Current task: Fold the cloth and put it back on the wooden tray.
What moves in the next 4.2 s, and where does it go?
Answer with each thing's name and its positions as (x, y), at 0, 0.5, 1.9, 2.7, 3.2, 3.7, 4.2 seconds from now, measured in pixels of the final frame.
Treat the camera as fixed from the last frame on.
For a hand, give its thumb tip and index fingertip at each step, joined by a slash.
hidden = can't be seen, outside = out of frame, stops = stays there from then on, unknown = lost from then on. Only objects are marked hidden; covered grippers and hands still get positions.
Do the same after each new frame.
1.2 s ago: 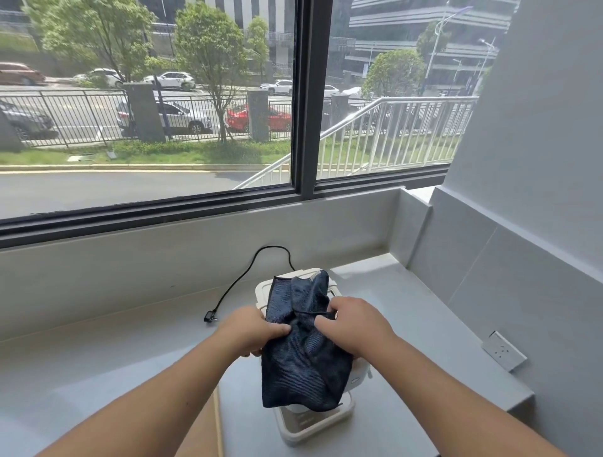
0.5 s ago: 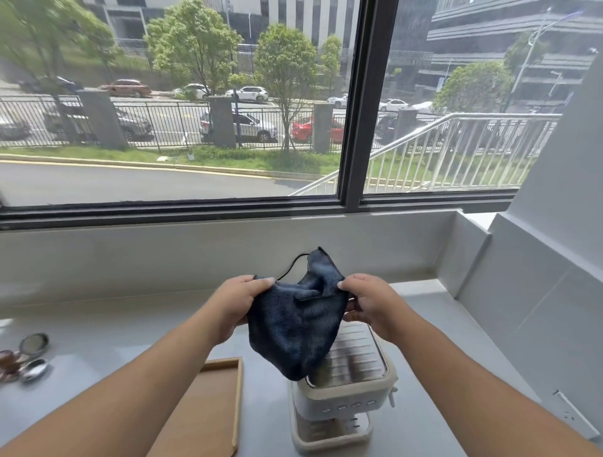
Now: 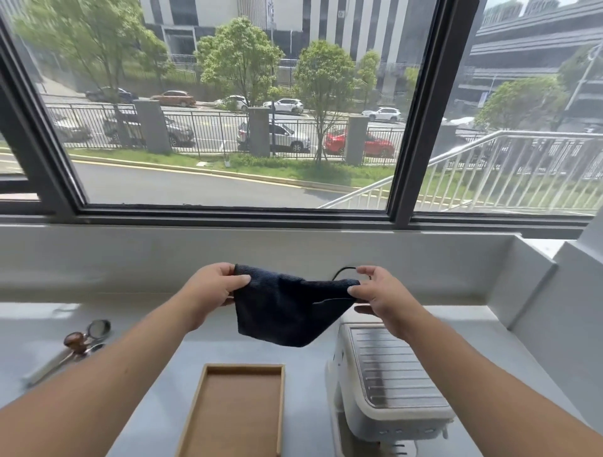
dark blue cloth: (290, 306) (259, 296) (232, 312) (234, 339) (237, 376) (235, 398) (233, 405)
left hand: (246, 279)/(251, 279) (201, 272)/(199, 272) (220, 277)/(212, 289) (215, 332)/(214, 334) (219, 374)/(220, 367) (218, 397)/(217, 389) (215, 405)/(214, 387)
right hand: (350, 292)/(353, 274) (313, 283)/(313, 285) (242, 295)/(239, 284) (251, 337)/(249, 332) (254, 373)/(256, 371) (254, 396)/(250, 388) (253, 398)/(258, 391)

